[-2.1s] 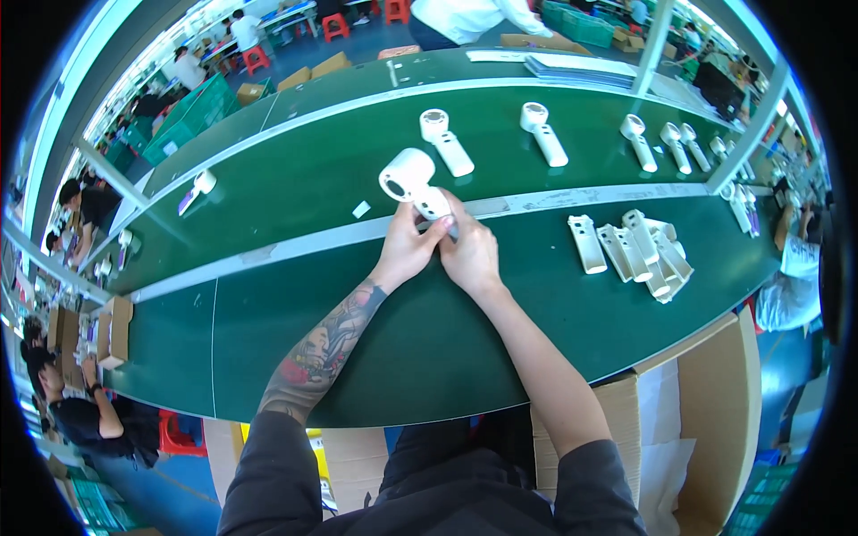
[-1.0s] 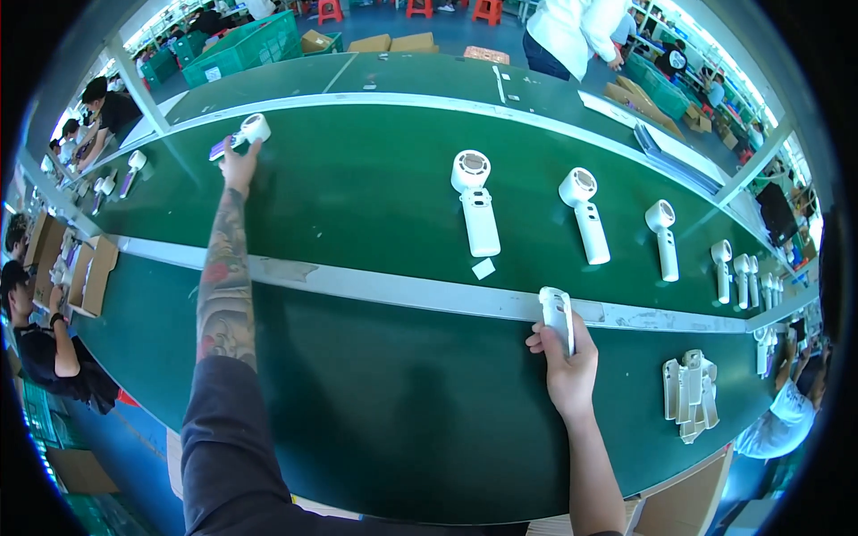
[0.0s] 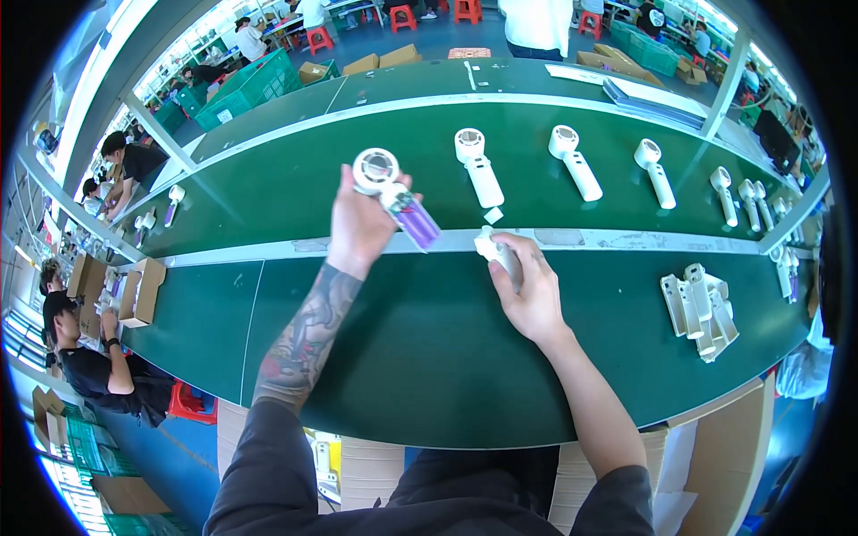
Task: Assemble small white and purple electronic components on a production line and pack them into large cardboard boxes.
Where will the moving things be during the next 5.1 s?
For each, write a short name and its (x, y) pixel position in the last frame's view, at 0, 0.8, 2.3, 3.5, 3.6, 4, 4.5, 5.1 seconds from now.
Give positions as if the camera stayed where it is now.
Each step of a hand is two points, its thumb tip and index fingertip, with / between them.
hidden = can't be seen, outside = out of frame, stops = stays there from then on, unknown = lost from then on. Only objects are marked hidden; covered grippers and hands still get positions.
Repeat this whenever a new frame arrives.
white handheld fan with purple batteries: (394, 197) (507, 238) (499, 201) hidden hidden hidden hidden hidden
large cardboard box with white liner sheets: (670, 469) (670, 469) (625, 506) (661, 527) outside hidden hidden outside
left hand: (347, 167)/(385, 160) (501, 250)/(500, 211) (591, 389)/(620, 363) (624, 357)/(625, 355) (662, 386)/(662, 384) (698, 525)/(697, 524) outside outside
right hand: (498, 265)/(498, 234) (499, 273)/(506, 234) outside outside outside outside outside outside

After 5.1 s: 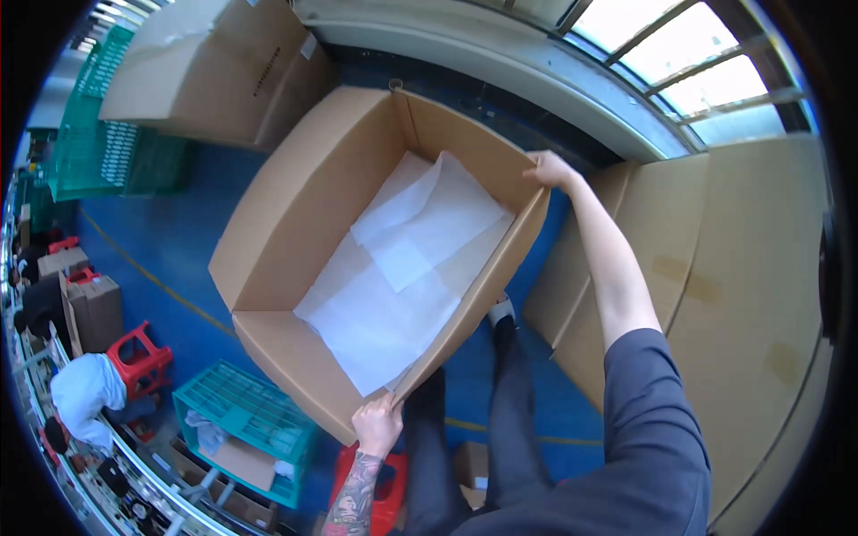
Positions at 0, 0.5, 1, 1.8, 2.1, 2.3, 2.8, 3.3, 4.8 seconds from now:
large cardboard box with white liner sheets: (382, 261) (443, 199) (438, 195) (462, 205) stops
cardboard box of white covers with yellow liner: hidden (494, 495) (494, 495) (494, 495) (494, 495) (494, 495) (492, 471) (502, 496) (484, 464)
left hand: (400, 394)/(395, 392) (520, 296)/(513, 289) (434, 346)/(425, 337) (595, 435)/(595, 427) (591, 413)/(591, 409) (572, 415)/(570, 421) (541, 411)/(545, 414) (540, 424)/(538, 418) (459, 489)/(456, 492)
right hand: (532, 163)/(525, 154) (520, 243)/(542, 232) (526, 243)/(528, 252) (438, 352)/(441, 359) (509, 402)/(513, 395) (524, 401)/(515, 399) (487, 407)/(474, 416) (540, 433)/(529, 428) (538, 371)/(532, 359)

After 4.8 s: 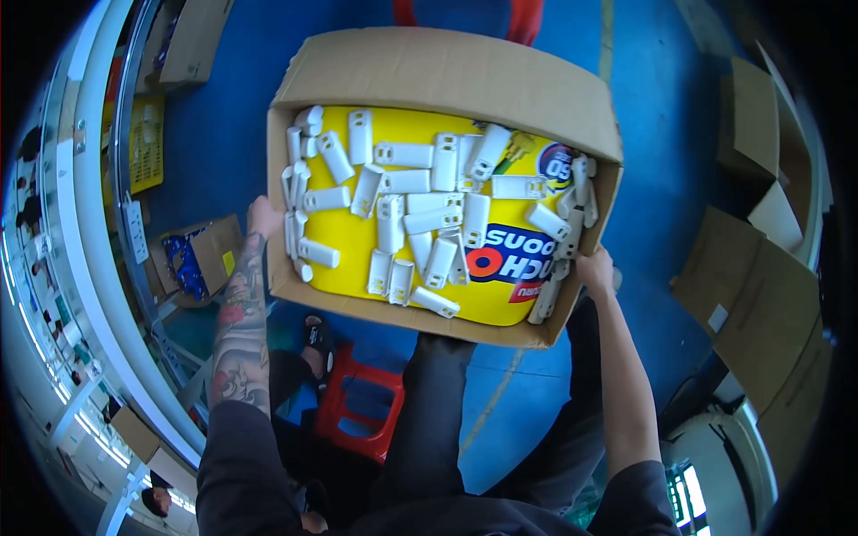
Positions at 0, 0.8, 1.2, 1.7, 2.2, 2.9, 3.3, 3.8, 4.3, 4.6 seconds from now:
cardboard box of white covers with yellow liner: (440, 201) (419, 200) (342, 214) hidden hidden outside hidden hidden hidden hidden
left hand: (280, 208)/(266, 209) (276, 226)/(266, 224) (255, 194)/(244, 198) outside outside outside outside outside outside outside
right hand: (583, 256)/(586, 245) (587, 264)/(592, 247) (671, 315)/(672, 298) (770, 283)/(767, 273) (714, 28)/(710, 29) outside outside unknown

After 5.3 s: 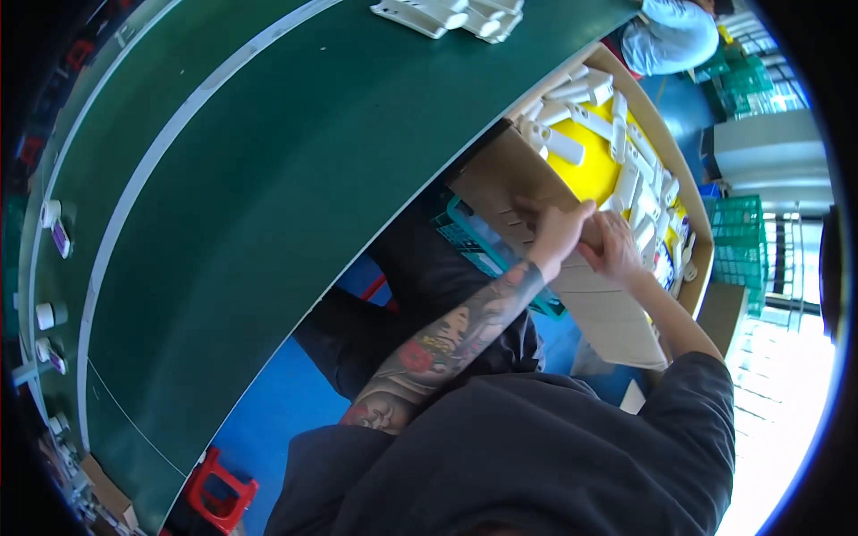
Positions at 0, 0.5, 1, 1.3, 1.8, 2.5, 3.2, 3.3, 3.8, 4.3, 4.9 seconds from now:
cardboard box of white covers with yellow liner: (597, 201) (593, 197) (588, 188) (582, 182) (602, 189) (593, 195) (605, 195) (586, 191) (601, 212) (594, 214) (587, 227)
crumpled white plastic wrap: hidden hidden hidden hidden hidden hidden (501, 248) (488, 253) (528, 297) (612, 400) (651, 421)
left hand: (585, 205)/(529, 201) (553, 185)/(507, 185) (584, 200)/(511, 199) (600, 210)/(524, 202) (617, 237)/(536, 207) (612, 244)/(531, 216) (615, 230)/(536, 209) (598, 224)/(530, 208) (584, 196)/(562, 203) (501, 196)/(483, 174) (502, 184)/(534, 148)
right hand: (582, 241)/(588, 210) (516, 283)/(512, 277) (563, 226)/(541, 192) (589, 256)/(571, 218) (608, 256)/(589, 215) (568, 203)/(539, 205) (522, 277)/(528, 267) (502, 280)/(506, 269) (519, 325)/(530, 303) (591, 433)/(590, 424) (604, 387)/(608, 386)

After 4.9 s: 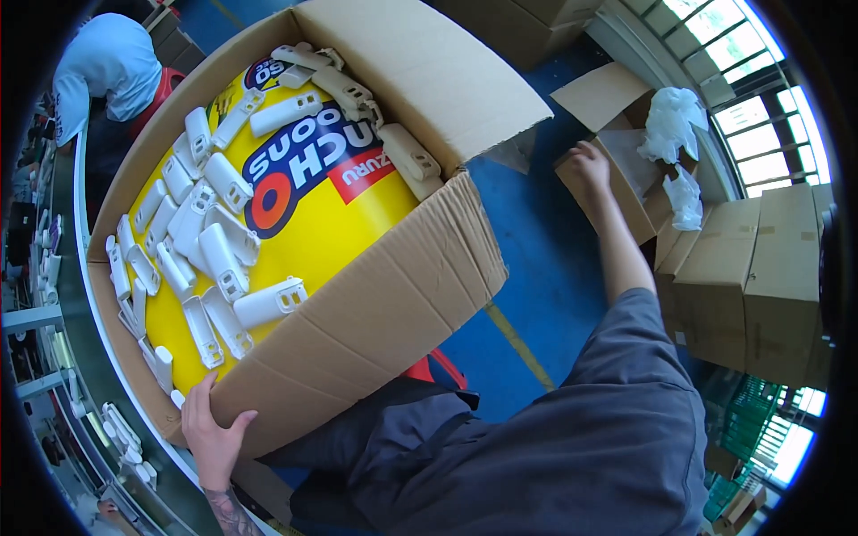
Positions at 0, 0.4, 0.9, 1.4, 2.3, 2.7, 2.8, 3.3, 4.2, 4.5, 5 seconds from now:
cardboard box of white covers with yellow liner: (308, 221) (289, 202) (268, 250) (267, 233) (225, 274) (225, 273) (225, 277) (225, 332) (209, 308) stops
white plastic handle cover: hidden hidden hidden hidden hidden hidden hidden (120, 422) outside outside outside
left hand: (246, 406)/(210, 375) (242, 388)/(218, 386) (273, 389)/(248, 397) (263, 373)/(236, 380) (287, 362)/(261, 367) (306, 370)/(277, 369) (308, 372)/(276, 370) (312, 419)/(266, 421) (358, 427)/(358, 423) (337, 447)/(338, 443) (350, 422)/(331, 413)
right hand: (581, 151)/(583, 140) (434, 200)/(437, 149) (433, 221)/(446, 186) (433, 194)/(450, 166) (207, 401)/(199, 405) (163, 368)/(160, 369) (156, 351)/(154, 351) (121, 418)/(107, 416) outside outside outside

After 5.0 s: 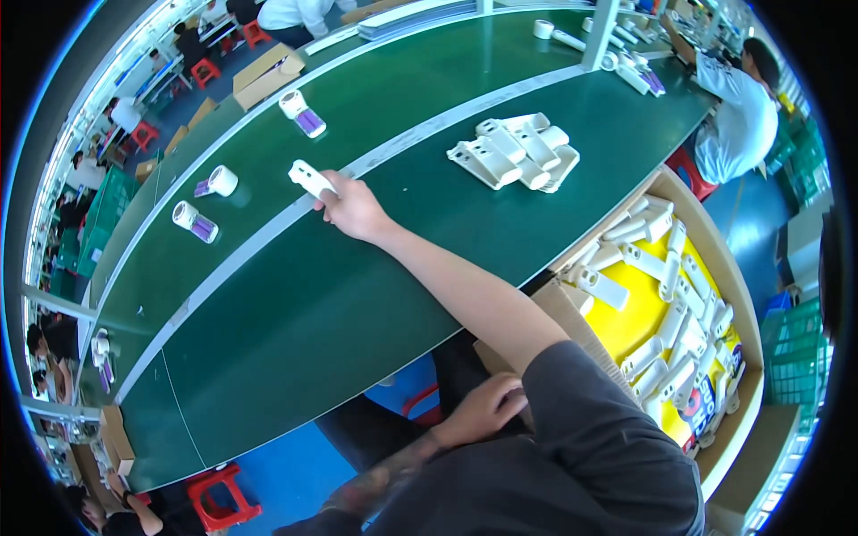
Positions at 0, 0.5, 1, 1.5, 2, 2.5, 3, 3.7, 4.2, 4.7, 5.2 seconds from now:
white plastic handle cover: (314, 181) (311, 183) (384, 151) (350, 164) (351, 177) (364, 173) (369, 169) hidden hidden hidden hidden
white handheld fan with purple batteries: (302, 114) (302, 114) (302, 114) (310, 115) (299, 179) (320, 155) (326, 157) (348, 143) (359, 94) stops
white handheld fan with purple batteries: (217, 182) (217, 182) (217, 182) (217, 182) (217, 182) (217, 182) (217, 182) (217, 182) (279, 134) (291, 143) (292, 188)
white plastic handle cover: hidden hidden hidden hidden hidden hidden hidden hidden hidden (524, 142) (379, 163)
left hand: (511, 398)/(514, 380) (542, 374)/(544, 351) (342, 195)/(348, 195) (322, 121)/(309, 126) (309, 180)/(320, 173) (340, 166)/(352, 152) (374, 177)/(360, 153) (314, 149)/(284, 147) (315, 125)/(277, 137) (291, 141)/(295, 138) (298, 168)/(327, 154)
right hand: (326, 195)/(313, 183) (317, 193)/(308, 190) (389, 147)/(376, 138) (357, 177)/(351, 156) (356, 191)/(353, 162) (371, 192)/(360, 155) (376, 191)/(365, 152) (389, 150)/(367, 155) (404, 142)/(397, 127) (530, 142)/(529, 125) (380, 155)/(371, 149)

